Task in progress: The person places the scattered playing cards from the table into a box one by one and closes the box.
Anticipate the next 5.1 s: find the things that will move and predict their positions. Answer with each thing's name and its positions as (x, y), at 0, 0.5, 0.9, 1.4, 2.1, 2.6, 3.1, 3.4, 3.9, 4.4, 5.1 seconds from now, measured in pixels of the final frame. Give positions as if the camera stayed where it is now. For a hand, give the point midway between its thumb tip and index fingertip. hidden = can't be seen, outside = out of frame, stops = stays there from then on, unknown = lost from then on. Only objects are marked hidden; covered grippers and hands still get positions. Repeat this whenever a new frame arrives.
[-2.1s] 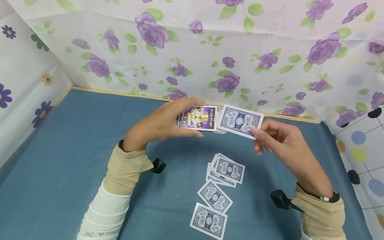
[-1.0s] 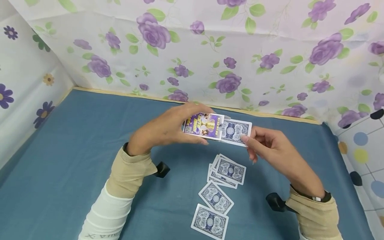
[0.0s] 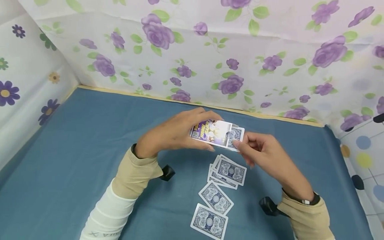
purple playing card box: (211, 132) (213, 133) (215, 135) (216, 134) (201, 127) (185, 125) (187, 130) (187, 132) (183, 130) (183, 130) (186, 131)
blue-backed playing card: (216, 198) (216, 198) (216, 198) (216, 198) (216, 198) (216, 198) (216, 202) (215, 198) (232, 175) (246, 138) (250, 124)
left hand: (213, 135) (217, 137) (220, 138) (219, 138) (204, 131) (190, 129) (191, 133) (191, 135) (186, 134) (188, 133) (190, 133)
right hand: (236, 149) (236, 150) (235, 149) (233, 143) (245, 145) (223, 194) (222, 200) (220, 197) (234, 178) (250, 140) (255, 122)

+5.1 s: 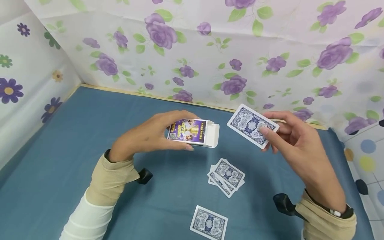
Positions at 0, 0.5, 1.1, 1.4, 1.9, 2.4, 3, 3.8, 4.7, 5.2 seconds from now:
purple playing card box: (188, 131) (187, 131) (188, 131) (190, 134) (194, 139) (193, 138) (194, 139) (194, 140) stops
blue-backed playing card: (253, 125) (236, 132) (224, 141) (223, 142) (218, 145) (214, 142) (215, 146) (217, 145) (219, 148) hidden
left hand: (192, 134) (192, 134) (192, 134) (195, 137) (198, 142) (198, 141) (199, 143) stops
right hand: (258, 124) (244, 129) (230, 134) (229, 134) (223, 136) (226, 131) (219, 134) (220, 135) (215, 137) (219, 138)

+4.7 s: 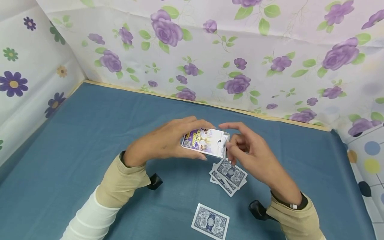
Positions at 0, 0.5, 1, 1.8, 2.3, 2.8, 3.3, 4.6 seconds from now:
purple playing card box: (203, 141) (201, 139) (201, 139) (203, 141) (202, 139) (199, 133) stops
blue-backed playing card: (231, 173) (231, 173) (231, 173) (231, 173) (231, 173) (231, 173) (231, 173) (236, 166)
left hand: (206, 143) (205, 142) (206, 142) (207, 144) (206, 142) (203, 137) stops
right hand: (219, 135) (223, 136) (223, 135) (219, 135) (232, 127) (242, 135) (232, 157) (238, 167)

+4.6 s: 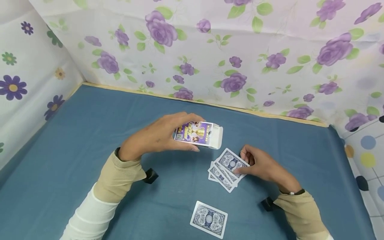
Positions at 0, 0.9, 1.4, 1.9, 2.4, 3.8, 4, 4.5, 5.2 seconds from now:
blue-backed playing card: (232, 164) (236, 157) (244, 140) (264, 118) (254, 127) (227, 135) (227, 135) (224, 136) (217, 136)
right hand: (235, 165) (238, 150) (249, 135) (271, 115) (259, 121) (233, 129) (233, 129) (230, 130) (231, 126)

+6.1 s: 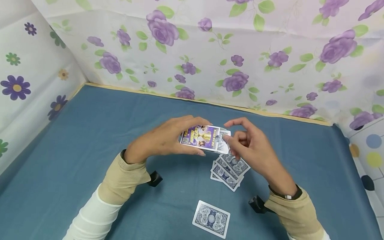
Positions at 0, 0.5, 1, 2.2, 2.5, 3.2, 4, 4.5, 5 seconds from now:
blue-backed playing card: (235, 164) (235, 164) (235, 164) (235, 164) (235, 164) (234, 166) (235, 154) (240, 146) (253, 126)
right hand: (222, 132) (217, 133) (221, 133) (226, 129) (228, 137) (231, 163) (233, 152) (235, 142) (251, 121)

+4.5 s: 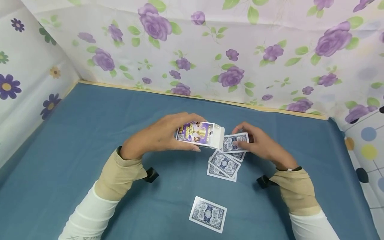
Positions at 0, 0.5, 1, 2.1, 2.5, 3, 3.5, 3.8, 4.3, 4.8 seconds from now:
blue-backed playing card: (235, 142) (247, 121) (237, 126) (232, 132) (231, 133) (229, 134) (225, 136) (225, 135) (222, 133) (220, 135)
right hand: (231, 138) (246, 116) (237, 122) (232, 127) (231, 127) (229, 128) (224, 130) (224, 128) (233, 121) (228, 125)

